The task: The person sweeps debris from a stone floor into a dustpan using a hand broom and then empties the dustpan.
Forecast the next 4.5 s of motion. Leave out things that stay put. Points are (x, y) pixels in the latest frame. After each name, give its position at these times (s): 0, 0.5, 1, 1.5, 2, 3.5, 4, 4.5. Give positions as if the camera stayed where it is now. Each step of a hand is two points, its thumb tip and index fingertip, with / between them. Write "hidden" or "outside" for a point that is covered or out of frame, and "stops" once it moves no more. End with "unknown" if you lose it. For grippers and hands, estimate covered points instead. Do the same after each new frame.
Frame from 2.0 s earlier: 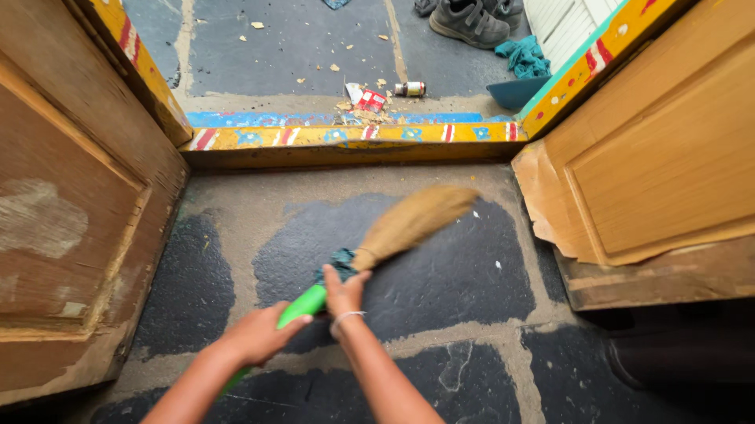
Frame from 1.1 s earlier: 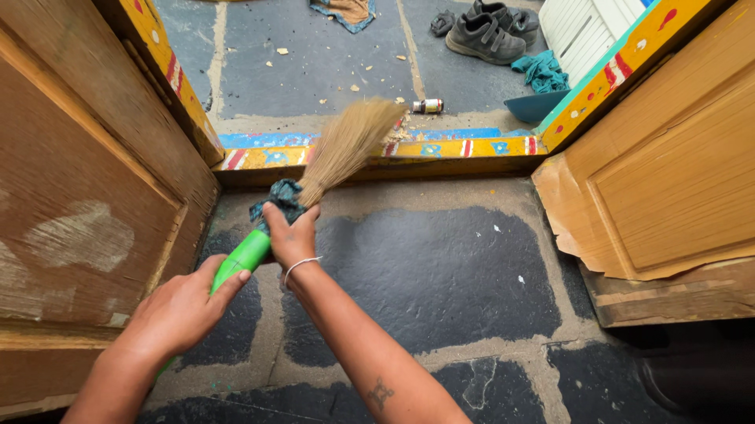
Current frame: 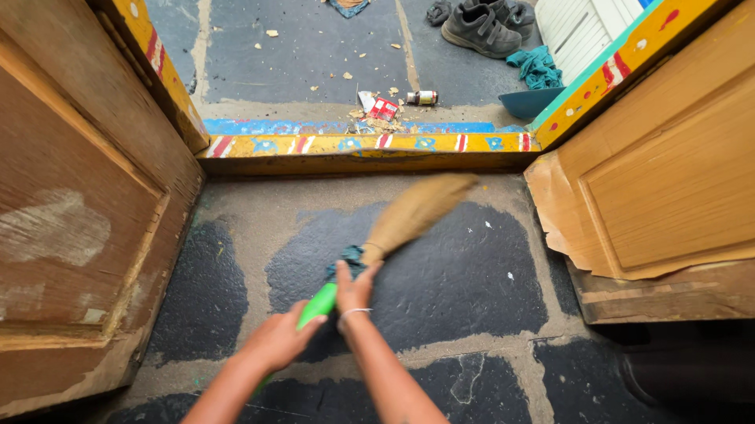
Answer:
grass broom with green handle: (350, 263) (264, 256) (309, 189) (455, 234) (384, 309) (484, 276) (542, 298) (567, 273)
left hand: (321, 320)/(308, 303) (226, 324)/(210, 302) (260, 275)/(237, 240) (327, 315)/(320, 286) (330, 359)/(301, 280) (337, 364)/(306, 283) (337, 362)/(313, 282) (339, 365)/(330, 291)
right hand: (342, 264)/(382, 263) (248, 257)/(301, 246) (280, 204)/(331, 176) (451, 252)/(485, 239) (395, 336)/(397, 291) (488, 291)/(500, 270) (559, 326)/(564, 281) (576, 289)/(589, 268)

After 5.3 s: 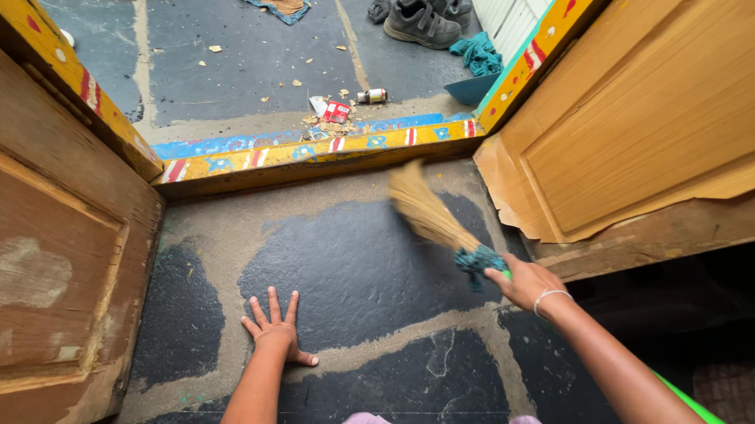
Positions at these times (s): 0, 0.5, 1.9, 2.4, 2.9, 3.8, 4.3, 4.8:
grass broom with green handle: (481, 261) (363, 304) (509, 237) (487, 239) (403, 286) (513, 261) (422, 280) (359, 285)
right hand: (494, 273)/(511, 258) (372, 318)/(378, 288) (510, 254)/(534, 240) (494, 250)/(508, 242) (411, 297)/(415, 268) (515, 273)/(541, 270) (427, 294)/(446, 270) (365, 300)/(381, 279)

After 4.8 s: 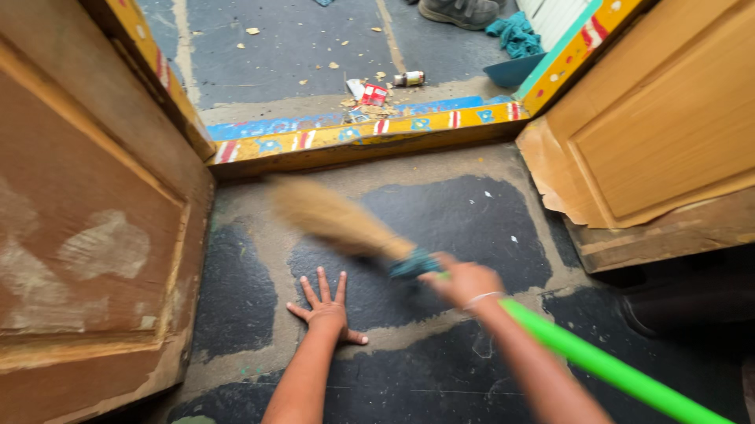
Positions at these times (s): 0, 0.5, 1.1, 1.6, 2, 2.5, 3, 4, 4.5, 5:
grass broom with green handle: (418, 264) (500, 265) (582, 254) (480, 269) (381, 309) (555, 257) (506, 256) (466, 248) (545, 205) (369, 207)
left hand: (368, 344)/(340, 272) (370, 345)/(342, 274) (349, 263)/(330, 211) (310, 190)/(297, 143) (273, 156)/(263, 126) (261, 154)/(247, 122) (265, 157)/(259, 121) (236, 134)/(220, 113) (310, 155)/(297, 135) (226, 189)/(207, 161)
right hand: (426, 278)/(438, 258) (507, 286)/(519, 259) (582, 270)/(605, 256) (488, 288)/(505, 271) (389, 326)/(398, 295) (558, 270)/(579, 261) (507, 264)/(531, 259) (470, 268)/(491, 245) (544, 225)/(582, 215) (376, 226)/(387, 195)

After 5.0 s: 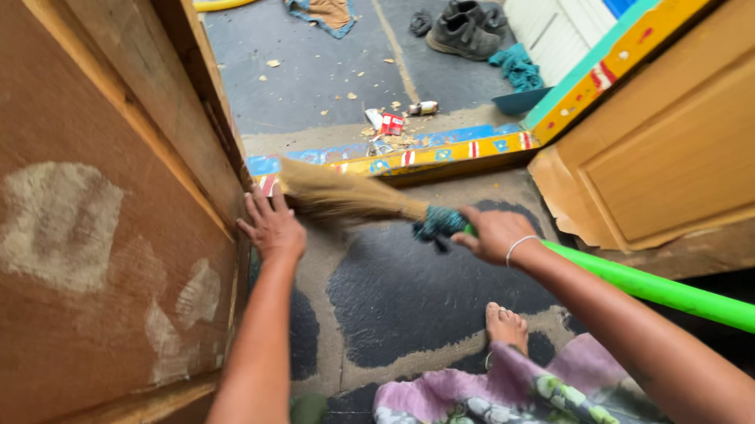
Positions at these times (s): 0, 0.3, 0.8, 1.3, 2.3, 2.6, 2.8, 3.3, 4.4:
grass broom with green handle: (442, 223) (430, 200) (434, 168) (399, 122) (399, 102) (433, 108) (465, 75) (514, 96) (526, 85)
left hand: (289, 210)/(270, 183) (282, 240)/(279, 198) (270, 236)/(278, 198) (274, 227)/(280, 189) (302, 99)/(296, 90) (322, 54)/(320, 46) (352, 42)/(351, 33) (366, 64)/(370, 55) (362, 62)/(364, 54)
right hand: (453, 240)/(457, 211) (445, 209)/(453, 181) (447, 174)/(450, 153) (409, 126)/(409, 108) (412, 104)/(412, 92) (448, 108)/(445, 93) (475, 81)/(481, 68) (515, 105)/(531, 103) (537, 90)/(553, 85)

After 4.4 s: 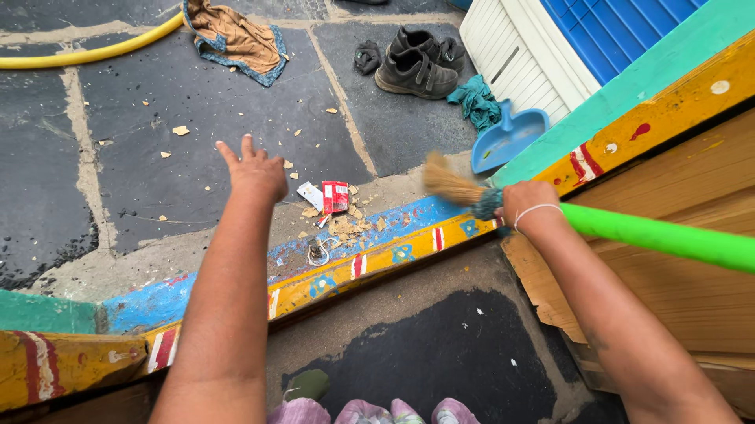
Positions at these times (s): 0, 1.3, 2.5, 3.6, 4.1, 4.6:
grass broom with green handle: (491, 204) (427, 97) (370, 174) stops
blue plastic dustpan: (508, 139) (508, 139) (503, 103) (392, 79) (409, 69) (386, 87)
left hand: (272, 176)/(277, 158) (271, 263)/(272, 242) (322, 260)/(295, 245) (326, 240)/(302, 224) stops
right hand: (504, 211)/(524, 202) (437, 132)/(450, 98) (439, 136)/(451, 130) (418, 101)/(420, 94) (437, 100)/(440, 93) (429, 107)/(430, 106)

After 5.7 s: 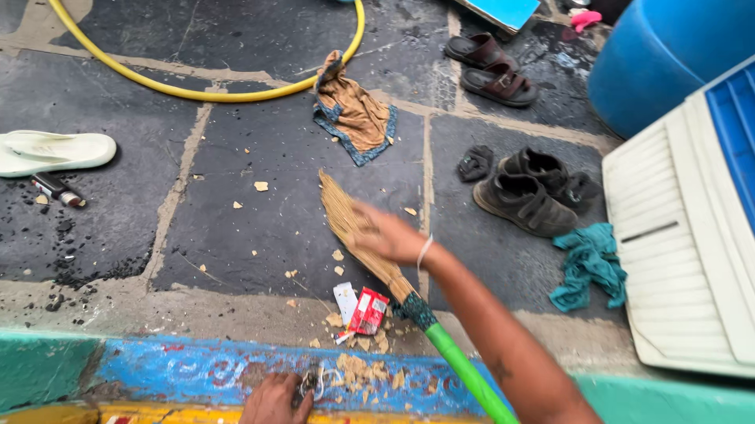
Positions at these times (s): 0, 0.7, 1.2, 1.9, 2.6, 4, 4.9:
grass broom with green handle: (416, 310) (406, 319) (481, 327) (529, 373) (458, 328) (485, 186) (502, 267)
left hand: (309, 396)/(299, 379) (315, 412)/(302, 399) (329, 413)/(321, 385) stops
right hand: (351, 238)/(350, 201) (427, 391)/(440, 371) (432, 390)/(437, 385) (510, 396)/(474, 391) (452, 376)/(427, 374) (501, 240)/(525, 203) (513, 236)/(508, 239)

